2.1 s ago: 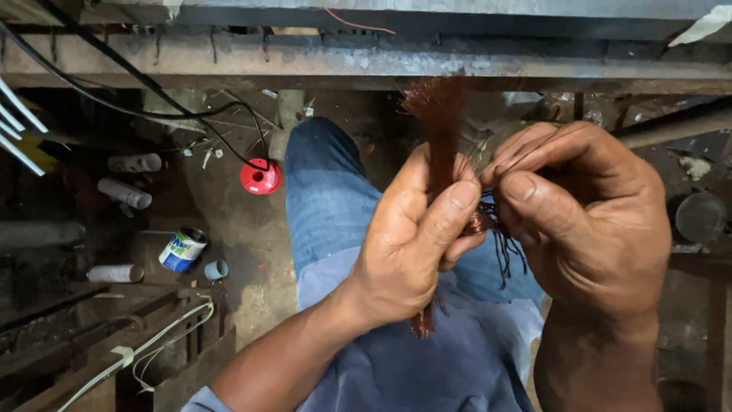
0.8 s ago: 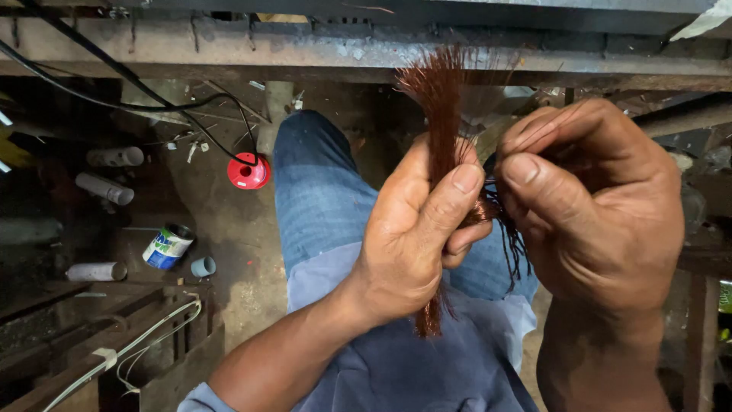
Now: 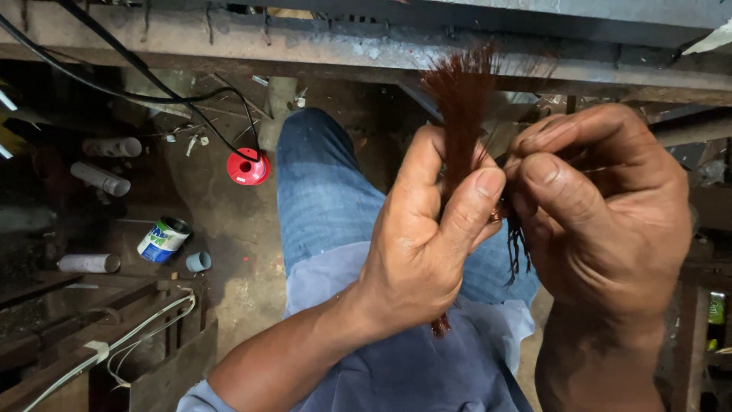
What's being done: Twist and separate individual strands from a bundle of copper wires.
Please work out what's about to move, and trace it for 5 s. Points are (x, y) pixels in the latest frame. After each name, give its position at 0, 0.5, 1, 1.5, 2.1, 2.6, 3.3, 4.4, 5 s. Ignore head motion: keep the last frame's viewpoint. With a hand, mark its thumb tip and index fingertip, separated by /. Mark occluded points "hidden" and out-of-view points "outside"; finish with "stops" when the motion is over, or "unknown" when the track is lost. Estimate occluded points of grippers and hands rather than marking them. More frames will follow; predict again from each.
bundle of copper wires: (457, 169) (468, 175) (453, 165) (462, 173) (456, 162) (457, 162) (449, 157) stops
left hand: (491, 184)/(489, 170) (500, 193)/(494, 177) (486, 184)/(489, 169) (499, 191)/(506, 152) (483, 181)/(486, 168) (483, 182)/(487, 166) (476, 175)/(482, 160) (471, 170)/(473, 139) (480, 171)/(481, 150)
right hand: (541, 167)/(556, 144) (543, 169)/(550, 149) (549, 166)/(573, 148) (541, 160)/(549, 136) (535, 157)/(548, 142) (535, 157)/(548, 146) (531, 163)/(545, 143) (524, 155)/(553, 143) (532, 148)/(552, 126)

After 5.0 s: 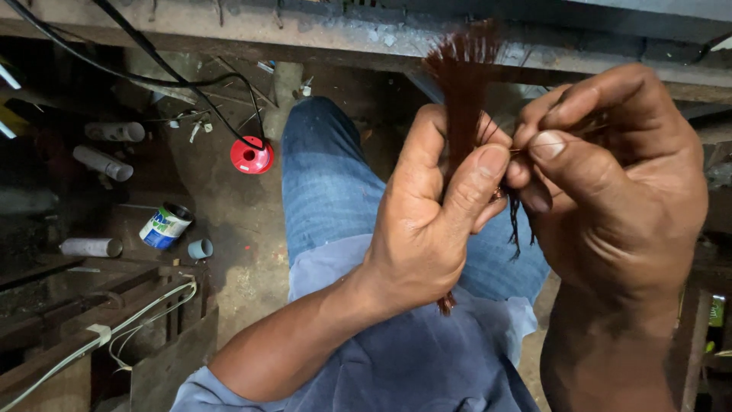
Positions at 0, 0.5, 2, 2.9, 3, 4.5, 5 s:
bundle of copper wires: (461, 147) (471, 152) (468, 158) (450, 144) (455, 147) (464, 150) (431, 174)
left hand: (496, 163)/(497, 142) (508, 170)/(503, 150) (511, 177)/(504, 140) (487, 151)/(500, 132) (491, 155)/(510, 144) (502, 173)/(502, 156) (468, 197)/(463, 186)
right hand: (550, 141)/(572, 119) (537, 142)/(553, 110) (529, 142)/(548, 126) (550, 149)/(583, 137) (557, 150)/(593, 136) (525, 169)/(520, 183) (484, 204)/(492, 199)

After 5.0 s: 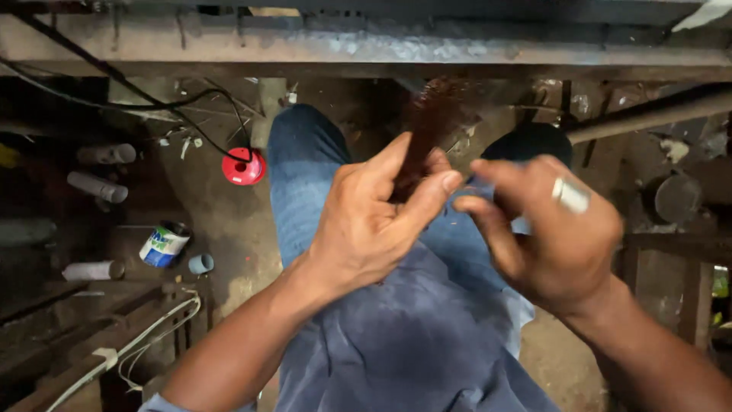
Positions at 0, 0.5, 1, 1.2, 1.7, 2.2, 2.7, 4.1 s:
bundle of copper wires: (414, 167) (389, 180) (311, 237) (281, 256) (395, 192) (436, 202) (437, 178) (458, 193)
left hand: (451, 189)/(446, 178) (429, 192)/(424, 192) (353, 244)/(343, 245) (331, 243)/(314, 251) (442, 206)/(431, 208) (475, 214)/(445, 220) (490, 203)/(479, 208) (487, 213)/(495, 210)
right hand: (471, 195)/(479, 190) (447, 198)/(450, 195) (386, 233)/(400, 252) (369, 239)/(373, 256) (469, 205)/(481, 219) (515, 203)/(524, 241) (504, 230)/(530, 209) (508, 181)/(520, 169)

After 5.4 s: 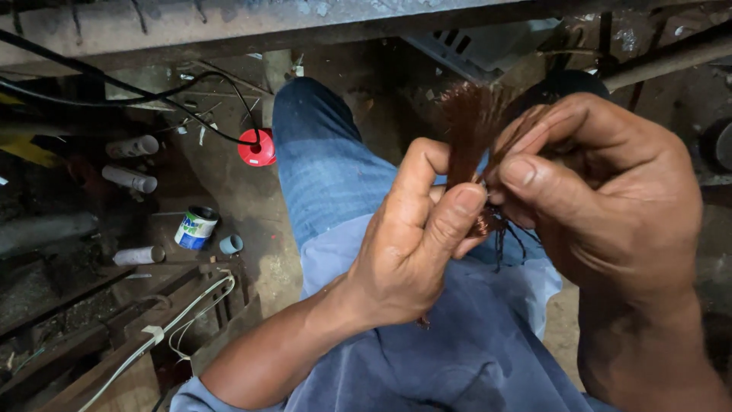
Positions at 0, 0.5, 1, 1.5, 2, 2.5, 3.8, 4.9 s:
bundle of copper wires: (461, 175) (454, 171) (459, 174) (458, 173) (454, 173) (448, 168) stops
left hand: (473, 197)/(470, 181) (467, 193)/(471, 171) (473, 196)/(474, 169) (471, 195)/(471, 171) (469, 195)/(471, 173) (464, 190)/(463, 171) stops
right hand: (517, 170)/(525, 162) (534, 163)/(548, 140) (520, 165)/(522, 159) (517, 167)/(521, 159) (515, 162)/(525, 158) (526, 166)/(536, 147) (541, 165)/(528, 156) (514, 169)/(519, 154)

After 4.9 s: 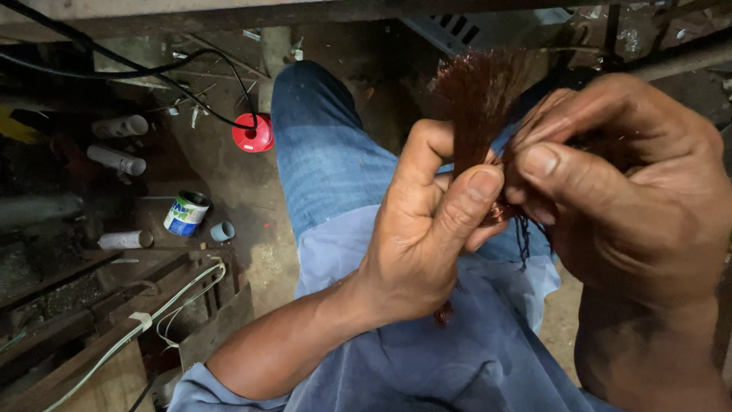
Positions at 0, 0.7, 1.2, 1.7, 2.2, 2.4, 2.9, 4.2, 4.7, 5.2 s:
bundle of copper wires: (469, 160) (463, 158) (463, 154) (464, 156) (458, 154) (456, 154) (456, 153) (460, 155) (467, 162) (459, 146)
left hand: (485, 182)/(483, 166) (480, 181)/(481, 163) (481, 178)/(479, 157) (481, 179)/(484, 162) (474, 178)/(477, 160) (474, 178)/(475, 158) (474, 177)/(471, 158) (478, 180)/(473, 158) (491, 188)/(488, 162) (482, 161)/(495, 146)
right hand: (538, 161)/(545, 146) (552, 150)/(555, 138) (548, 143)/(554, 127) (554, 132)/(559, 107) (556, 135)/(550, 110) (556, 138)/(558, 112) (555, 136)/(551, 115) (553, 145)/(557, 122) (576, 163)/(578, 140) (550, 170)/(586, 147)

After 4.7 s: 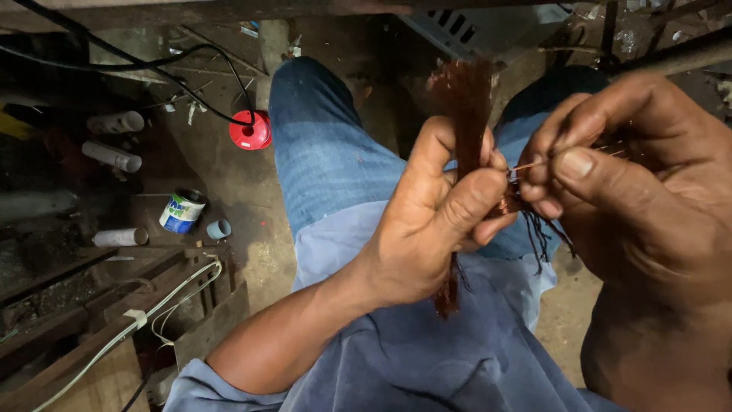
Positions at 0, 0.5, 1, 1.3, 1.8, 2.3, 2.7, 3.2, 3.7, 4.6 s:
bundle of copper wires: (469, 160) (461, 144) (468, 153) (468, 153) (475, 167) (469, 162) (467, 158) (448, 156) (440, 160) (439, 161)
left hand: (493, 186)/(490, 160) (484, 159)/(497, 144) (499, 168)/(512, 163) (502, 171)/(507, 156) (516, 201)/(519, 167) (514, 186)/(509, 170) (517, 185)/(511, 170) (496, 183)/(469, 183) (492, 179)/(483, 181) (495, 184)/(484, 187)
right hand: (577, 162)/(580, 139) (551, 169)/(588, 146) (572, 147)/(608, 123) (583, 164)/(614, 118) (553, 186)/(550, 195) (545, 173)/(558, 192) (542, 169)/(558, 195) (529, 168)/(541, 192) (511, 183)/(527, 181) (539, 177)/(548, 202)

